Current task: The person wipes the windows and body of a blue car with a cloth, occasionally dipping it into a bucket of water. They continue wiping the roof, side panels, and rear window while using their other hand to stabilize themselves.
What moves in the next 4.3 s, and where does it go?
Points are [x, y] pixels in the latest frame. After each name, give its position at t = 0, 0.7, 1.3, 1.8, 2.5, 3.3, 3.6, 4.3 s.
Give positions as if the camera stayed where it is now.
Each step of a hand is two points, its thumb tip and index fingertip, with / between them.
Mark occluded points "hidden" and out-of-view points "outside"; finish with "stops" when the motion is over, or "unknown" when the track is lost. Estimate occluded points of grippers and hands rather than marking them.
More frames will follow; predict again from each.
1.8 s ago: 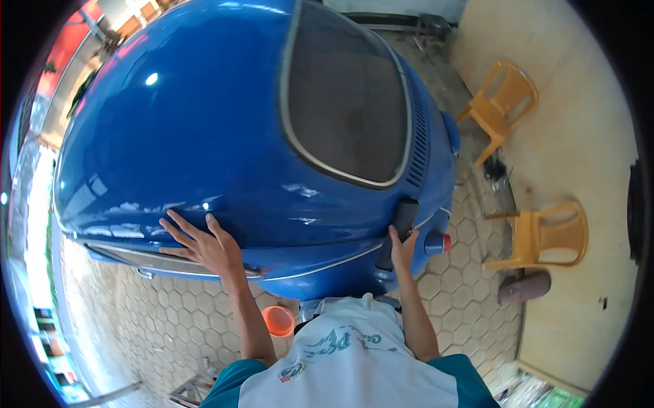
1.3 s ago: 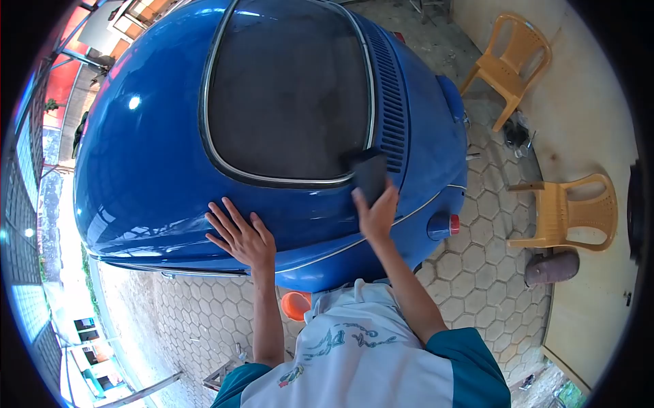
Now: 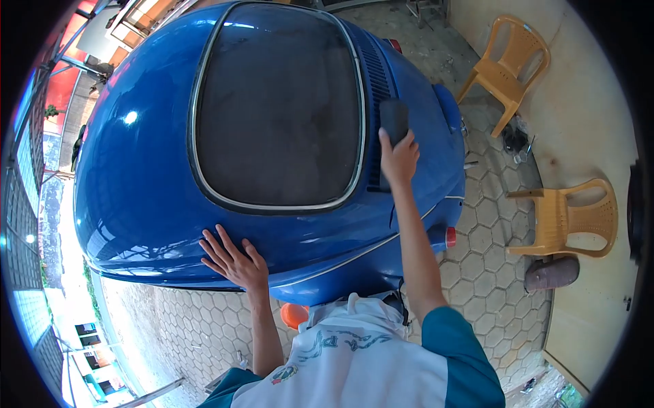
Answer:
dark gray folded wiping cloth: [393, 137] [388, 115] [382, 98] [382, 184] [387, 193] [380, 160] [354, 224] [177, 120]
right hand: [381, 132]/[411, 131] [378, 105]/[399, 93] [371, 88]/[391, 75] [368, 182]/[394, 163] [373, 196]/[400, 178] [369, 154]/[391, 128] [340, 223]/[370, 199] [160, 127]/[169, 87]

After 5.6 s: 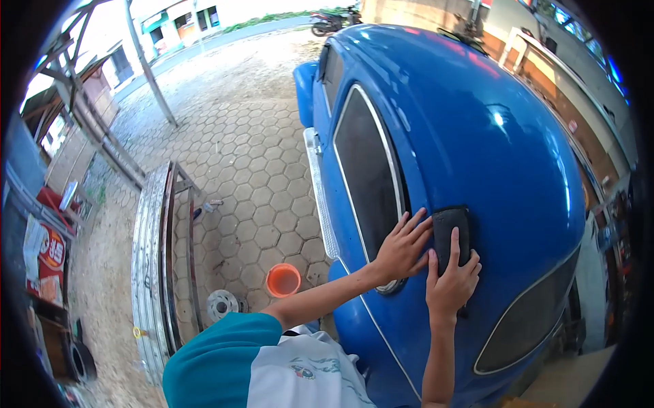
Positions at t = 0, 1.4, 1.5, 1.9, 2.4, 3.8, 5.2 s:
dark gray folded wiping cloth: [452, 250] [472, 344] [467, 354] [437, 392] [427, 391] [511, 339] [433, 182]
left hand: [428, 253]/[431, 225] [414, 325]/[434, 323] [412, 339]/[434, 335] [401, 376]/[426, 371] [400, 386]/[421, 380] [490, 350]/[500, 346] [302, 323]/[301, 321]
right hand: [433, 251]/[456, 229] [467, 330]/[482, 358] [464, 341]/[476, 367] [440, 386]/[438, 402] [433, 387]/[429, 402] [503, 339]/[522, 332] [418, 183]/[433, 155]

